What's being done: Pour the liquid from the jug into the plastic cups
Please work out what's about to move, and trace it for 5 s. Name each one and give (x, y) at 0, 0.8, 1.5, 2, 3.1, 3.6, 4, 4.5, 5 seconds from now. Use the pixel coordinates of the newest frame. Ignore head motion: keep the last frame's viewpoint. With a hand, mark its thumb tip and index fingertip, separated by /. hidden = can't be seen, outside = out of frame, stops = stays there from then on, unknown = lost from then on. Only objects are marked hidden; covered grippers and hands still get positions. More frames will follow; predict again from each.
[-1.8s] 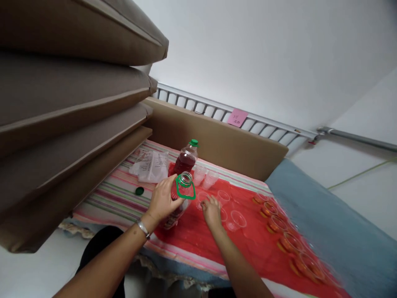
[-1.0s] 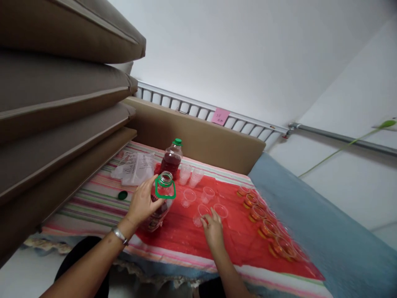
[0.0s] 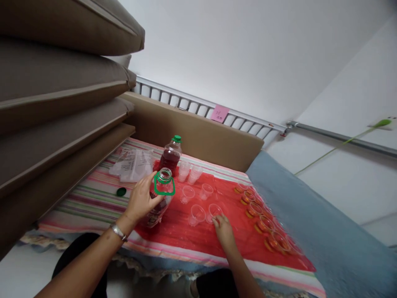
open clear jug with green handle: (157, 201) (157, 201) (157, 206) (168, 208) (177, 203) (161, 215) (162, 217) stops
left hand: (162, 192)/(157, 173) (160, 193)/(157, 174) (165, 196)/(161, 175) (139, 202)/(137, 203) (135, 201)/(140, 199) (116, 210)/(121, 207) (117, 209)/(121, 207) (119, 209)/(122, 209) (127, 207)/(126, 208)
right hand: (214, 219)/(211, 220) (204, 193)/(202, 195) (163, 197)/(163, 191) (188, 199)/(186, 208) (221, 216)/(214, 222) (202, 226)/(192, 233) (202, 224)/(192, 231) (203, 221)/(193, 229) (204, 219)/(194, 227)

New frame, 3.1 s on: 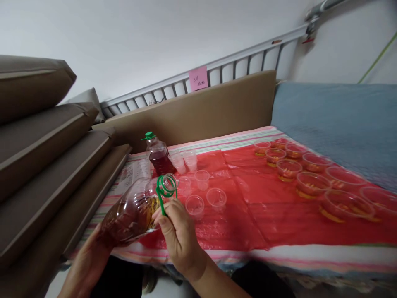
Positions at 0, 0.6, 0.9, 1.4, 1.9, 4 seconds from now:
open clear jug with green handle: (136, 210) (129, 227) (133, 228) (135, 228) stops
left hand: (105, 221)/(117, 216) (94, 234)/(101, 229) (97, 233)/(103, 229) (100, 231)/(105, 230) (102, 229)/(107, 228) unknown
right hand: (161, 215)/(156, 226) (158, 232)/(151, 242) (163, 228)/(157, 239) (171, 222)/(164, 234) (175, 218)/(167, 230) (176, 214)/(168, 226)

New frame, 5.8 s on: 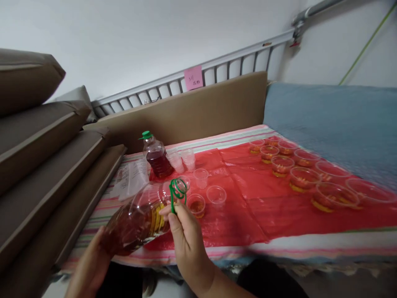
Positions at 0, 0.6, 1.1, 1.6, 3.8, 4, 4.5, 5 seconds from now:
open clear jug with green handle: (141, 218) (118, 237) (123, 228) (119, 228) hidden (124, 222) (137, 227) (156, 218)
clear plastic cup: (196, 207) (196, 207) (196, 207) (194, 209) (239, 151) stops
left hand: (109, 224)/(120, 223) (124, 220)/(124, 211) (131, 220)/(116, 199) (127, 221)/(111, 200) unknown
right hand: (172, 214)/(162, 217) (135, 232)/(126, 234) (164, 217)/(162, 207) (190, 217)/(188, 193) (181, 171)/(177, 166) (131, 221)/(119, 207) (156, 219)/(158, 228) (174, 213)/(178, 225)

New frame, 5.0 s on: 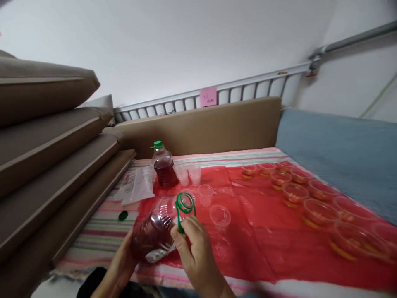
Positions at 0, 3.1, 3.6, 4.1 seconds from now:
open clear jug with green handle: (159, 229) (169, 230) (168, 230) (175, 230)
right hand: (177, 228)/(180, 241) (221, 218)/(207, 229) stops

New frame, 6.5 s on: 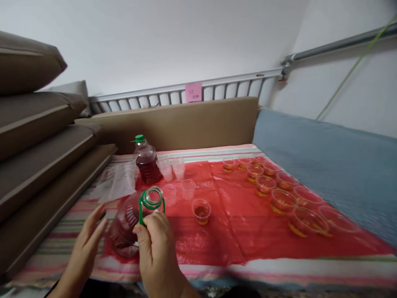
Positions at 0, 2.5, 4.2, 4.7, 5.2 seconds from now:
open clear jug with green handle: (133, 224) (113, 225) (123, 224) (125, 216) (116, 229)
left hand: (113, 221)/(107, 206) (110, 228)/(95, 204) (101, 232)/(117, 231) (97, 224)/(115, 219) (83, 231)/(101, 226)
right hand: (141, 225)/(138, 239) (208, 187)/(206, 180) (141, 207)/(142, 215) (143, 213)/(135, 219) (143, 224)/(137, 237)

